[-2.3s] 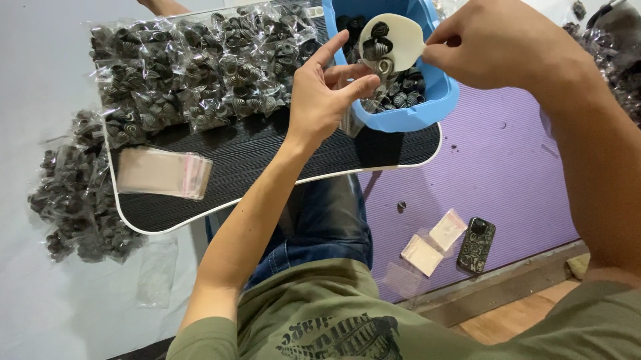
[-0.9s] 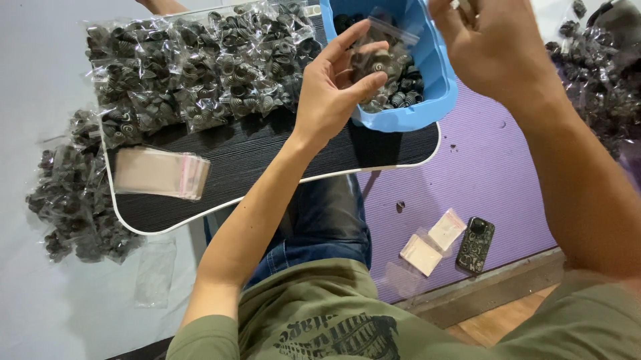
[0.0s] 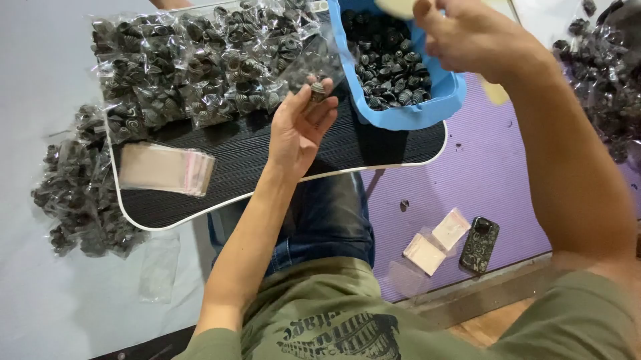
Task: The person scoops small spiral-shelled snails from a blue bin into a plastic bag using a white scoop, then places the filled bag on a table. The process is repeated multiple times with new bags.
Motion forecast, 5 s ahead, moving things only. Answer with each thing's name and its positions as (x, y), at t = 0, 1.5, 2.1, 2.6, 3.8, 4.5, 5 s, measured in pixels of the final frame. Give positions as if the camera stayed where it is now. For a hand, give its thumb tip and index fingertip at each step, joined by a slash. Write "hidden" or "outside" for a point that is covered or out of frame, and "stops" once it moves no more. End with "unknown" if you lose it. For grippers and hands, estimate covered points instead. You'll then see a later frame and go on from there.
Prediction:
white plastic spoon: (403, 6) (435, 39) (419, 24) (409, 26) (405, 33) (425, 28) (390, 75)
small clear plastic bag of snails: (311, 72) (345, 60) (364, 57) (367, 64) (360, 74) (329, 78) (319, 77)
left hand: (309, 89)/(316, 84) (326, 76)/(333, 58) (343, 82)/(346, 55) (356, 79)/(356, 51) (342, 72)/(357, 47) (304, 74)/(332, 56) (295, 76)/(318, 55)
right hand: (416, 8)/(420, 39) (455, 47)/(466, 63) (453, 30)/(475, 40) (439, 30)/(470, 45) (427, 43)/(448, 56) (439, 44)/(444, 66) (412, 65)/(429, 83)

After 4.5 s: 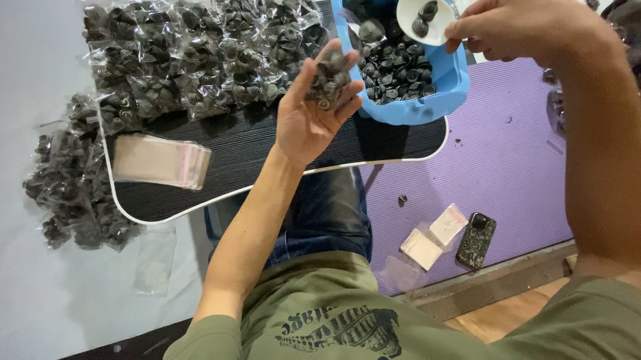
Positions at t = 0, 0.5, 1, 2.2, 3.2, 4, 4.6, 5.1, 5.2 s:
white plastic spoon: (433, 19) (394, 68) (393, 61) stops
small clear plastic bag of snails: (334, 70) (323, 69) (295, 95) (281, 110) (280, 116) (280, 113) (287, 110) (339, 101) (339, 100)
left hand: (309, 65)/(337, 46) (299, 67)/(323, 45) (268, 106)/(281, 85) (275, 104)/(275, 100) (266, 102)/(268, 101) (271, 108)/(258, 105) (279, 108)/(273, 98) (297, 138)/(294, 117) (272, 140)/(268, 120)
right hand: (447, 36)/(450, 59) (418, 57)/(434, 76) (319, 130)/(324, 101) (284, 99)/(281, 101) (290, 99)/(282, 99) (303, 109)/(295, 115) (290, 110)/(298, 94) (333, 106)/(323, 103) (333, 105)/(321, 104)

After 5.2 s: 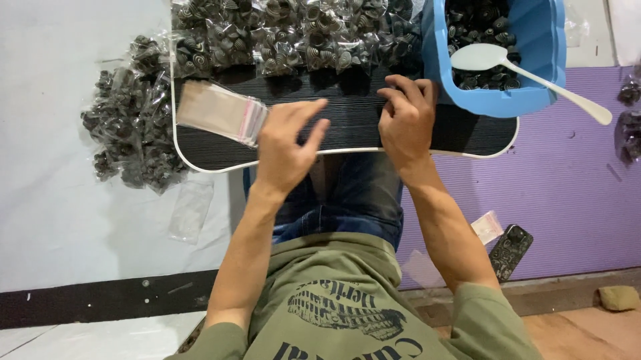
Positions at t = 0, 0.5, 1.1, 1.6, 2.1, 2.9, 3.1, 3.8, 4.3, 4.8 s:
white plastic spoon: (487, 57) (487, 57) (487, 57) (487, 57) (487, 57) (487, 57) (487, 57) (483, 69) (487, 2) (476, 24)
small clear plastic bag of snails: hidden (222, 116) (218, 119) (314, 133) (367, 180) (409, 166) (417, 157) (409, 113) (411, 91) (434, 81)
left hand: (324, 123)/(325, 101) (236, 123)/(218, 110) (215, 117)/(210, 113) (342, 162)/(337, 155) (369, 179)/(376, 151) (409, 184)/(421, 145) (415, 175)/(427, 140) (412, 131)/(414, 105) (416, 111)/(411, 58) (437, 97)/(421, 39)
right hand: (392, 96)/(380, 93) (377, 96)/(370, 91) (349, 157)/(346, 153) (346, 155)/(337, 140) (371, 168)/(375, 158) (424, 147)/(420, 142) (432, 138)/(430, 134) (486, 84)/(504, 58) (520, 19)/(519, 15) (500, 30)/(513, 27)

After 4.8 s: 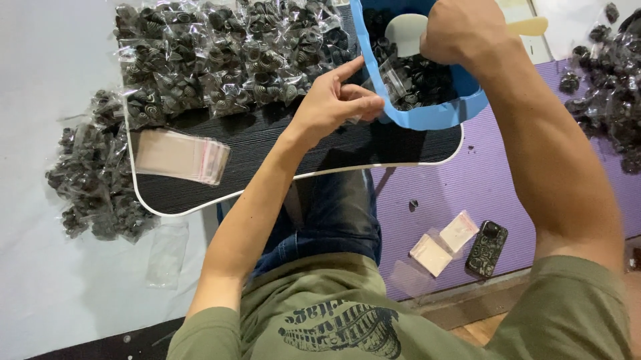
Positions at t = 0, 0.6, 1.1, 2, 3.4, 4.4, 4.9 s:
white plastic spoon: (410, 35) (398, 50) (415, 44) (442, 42) (433, 5) (436, 57) (402, 76)
small clear plastic bag of snails: (377, 88) (374, 78) (370, 58) (399, 60) (412, 55) (350, 48) (369, 48)
left hand: (379, 102)/(361, 53) (376, 92)/(363, 38) (373, 78)/(350, 21) (407, 75)/(384, 17) (416, 78)/(418, 29) (333, 58)/(340, 43) (348, 62)/(358, 42)
right hand: (431, 38)/(442, 34) (417, 53)/(426, 54) (432, 57)/(435, 64) (463, 54)/(480, 65) (431, 20)/(471, 38) (453, 57)/(471, 47) (412, 82)/(432, 84)

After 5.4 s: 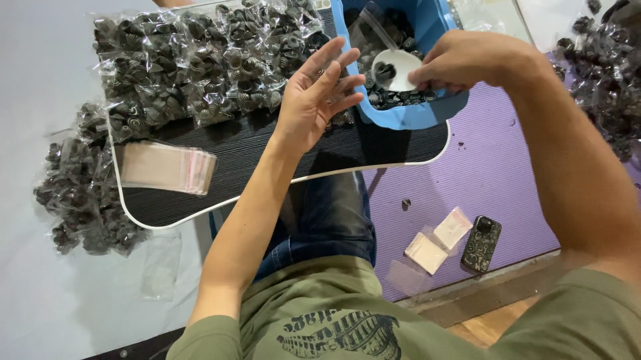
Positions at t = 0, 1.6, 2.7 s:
white plastic spoon: (401, 70) (416, 11) (397, 72)
small clear plastic bag of snails: (355, 52) (329, 61) (330, 68)
left hand: (335, 71)/(341, 41) (311, 70)/(322, 51) (313, 68)/(321, 47)
right hand: (408, 79)/(428, 94) (432, 17)/(442, 38) (409, 78)/(428, 91)

